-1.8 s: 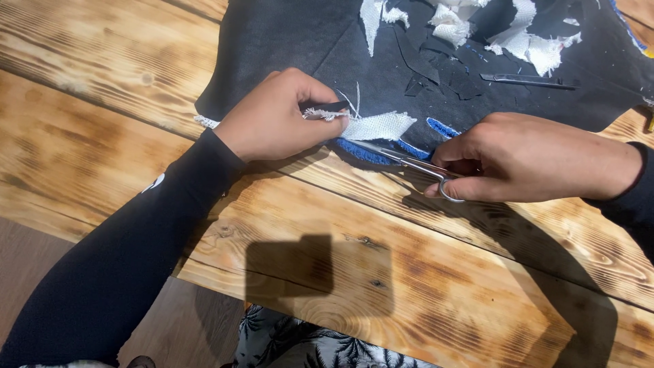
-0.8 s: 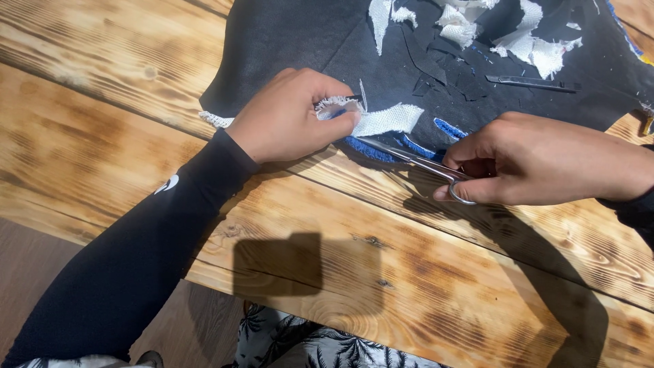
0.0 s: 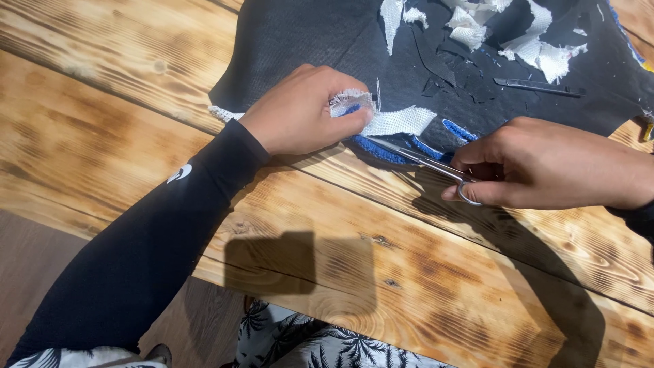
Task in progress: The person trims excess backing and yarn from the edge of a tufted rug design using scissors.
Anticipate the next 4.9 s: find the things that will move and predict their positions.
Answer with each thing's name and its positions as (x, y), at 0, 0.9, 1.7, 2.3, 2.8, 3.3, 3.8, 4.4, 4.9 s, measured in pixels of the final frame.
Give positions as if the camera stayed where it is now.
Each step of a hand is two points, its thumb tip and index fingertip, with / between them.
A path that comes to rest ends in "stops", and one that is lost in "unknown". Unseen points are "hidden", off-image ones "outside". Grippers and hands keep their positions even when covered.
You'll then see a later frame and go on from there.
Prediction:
right hand: (464, 196)/(463, 186) (462, 193)/(462, 186) (468, 194)/(486, 179) (464, 192)/(492, 179) (462, 190)/(494, 181) (460, 193)/(493, 177) (455, 192)/(481, 178) (459, 190)/(487, 183) (452, 184)/(471, 172)

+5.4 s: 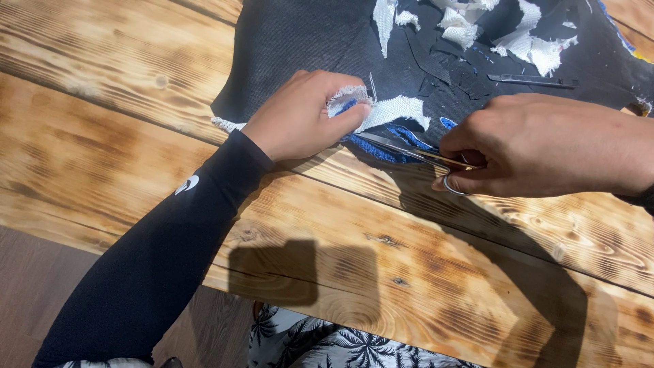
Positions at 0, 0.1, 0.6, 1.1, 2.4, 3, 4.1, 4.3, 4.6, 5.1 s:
silver metal scissors: (414, 152) (412, 153) (416, 150) (420, 154) (424, 159) (426, 154) (434, 165) (428, 154) (427, 159) (434, 155)
tufted rug with black backing: (419, 63) (419, 63) (427, 63) (439, 64) (449, 70) (451, 69) (453, 69) (453, 69) (447, 69) (447, 69)
left hand: (367, 107)/(357, 113) (366, 108)/(358, 112) (370, 108)/(361, 111) (375, 108)/(362, 119) (363, 136)/(358, 112) (360, 136)/(360, 126) (361, 127)/(358, 131) (362, 127)/(358, 130) (357, 143)/(360, 127) (355, 148)/(367, 114)
right hand: (451, 187)/(479, 176) (447, 187)/(473, 174) (449, 179)/(454, 162) (455, 183)/(452, 161) (456, 195)/(470, 182) (460, 189)/(479, 178) (464, 195)/(479, 174) (450, 185)/(470, 165) (458, 188)/(480, 175) (468, 186)/(483, 171)

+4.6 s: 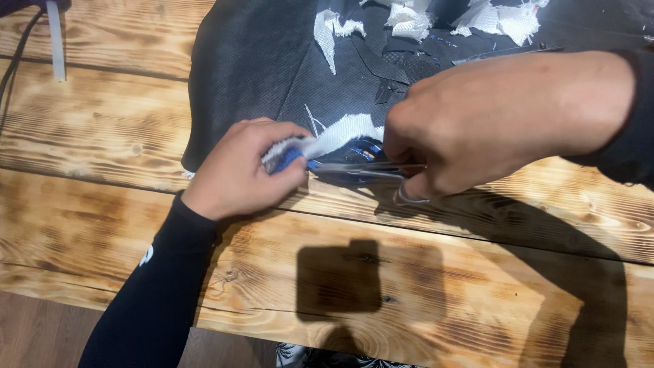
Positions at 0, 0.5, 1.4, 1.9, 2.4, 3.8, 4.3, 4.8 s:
silver metal scissors: (372, 170) (373, 165) (362, 164) (362, 167) (361, 168) (364, 179) (359, 167) (357, 170)
left hand: (303, 166)/(308, 149) (304, 171)/(309, 136) (301, 155)/(301, 125) (299, 152)/(293, 141) (300, 151)/(295, 139) (298, 160)/(291, 148) (298, 158)/(292, 148) (296, 155)/(293, 141)
right hand: (408, 194)/(435, 175) (412, 192)/(432, 170) (397, 199)/(422, 167) (416, 180)/(408, 165) (394, 202)/(426, 180) (397, 210)/(414, 185) (389, 200)/(419, 182) (410, 188)/(400, 172)

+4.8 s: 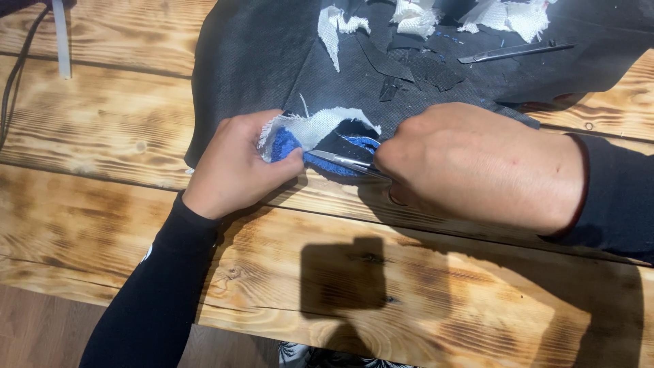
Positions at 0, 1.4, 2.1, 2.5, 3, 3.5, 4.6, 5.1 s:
silver metal scissors: (363, 167) (358, 165) (417, 182) (416, 134) (346, 134) (323, 159) (383, 166) (407, 160)
left hand: (302, 153)/(298, 138) (301, 151)/(300, 138) (325, 196)/(318, 187) (318, 220)/(330, 197) (315, 215)/(319, 195) (311, 219)/(317, 200) (324, 205)/(316, 197) (334, 207)/(330, 180)
right hand: (417, 185)/(406, 168) (412, 181)/(405, 169) (440, 220)/(456, 198) (445, 173)/(470, 175) (367, 183)/(376, 173) (346, 182)/(345, 158) (379, 207)/(384, 186) (376, 198)/(389, 176)

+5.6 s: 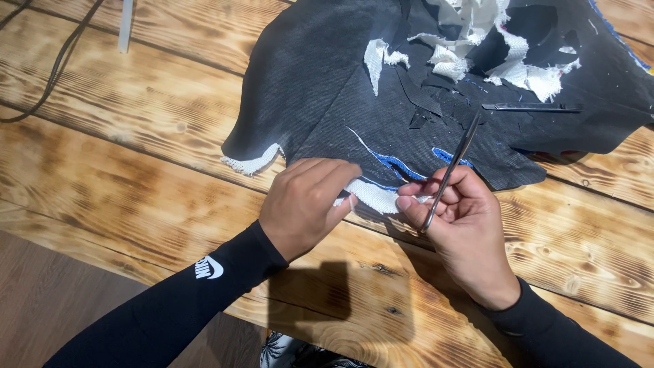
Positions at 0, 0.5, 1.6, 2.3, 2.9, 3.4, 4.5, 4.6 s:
silver metal scissors: (451, 170) (450, 170) (437, 171) (437, 172) (345, 149) (452, 151) (406, 218) (401, 222)
left hand: (356, 199)/(355, 172) (353, 196)/(358, 172) (350, 201)/(357, 174) (347, 202)/(356, 177) (328, 219)/(348, 195) (327, 219)/(346, 197) (334, 210)/(339, 191) (335, 212)/(340, 195)
right hand: (409, 202)/(428, 188) (408, 205)/(425, 190) (396, 216)/(412, 202) (398, 216)/(414, 205) (354, 188)/(380, 162) (430, 198)/(445, 213) (412, 259)/(415, 264) (419, 267)/(409, 266)

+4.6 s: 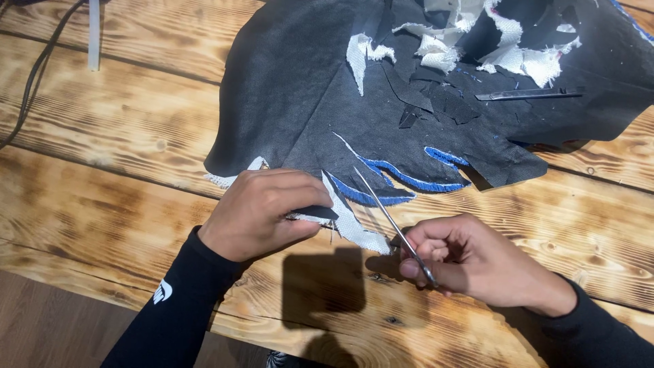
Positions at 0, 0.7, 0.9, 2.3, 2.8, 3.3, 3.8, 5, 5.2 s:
silver metal scissors: (393, 225) (319, 177) (295, 131) (373, 230) (375, 239) (371, 246) (368, 249) (363, 251) (362, 252)
left hand: (322, 222)/(326, 204) (308, 189)/(309, 186) (301, 170)/(304, 163) (311, 186)/(310, 178) (316, 206)/(312, 188) (317, 216)/(315, 208) (319, 214)/(317, 202) (314, 211)/(312, 200) (315, 213)/(311, 202)
right hand: (415, 273)/(405, 271) (332, 203)/(338, 177) (335, 162)/(334, 140) (385, 248)/(402, 285) (386, 261)/(408, 295) (383, 270)/(394, 304) (383, 285)/(387, 305) (369, 284)/(380, 308) (368, 288)/(367, 305)

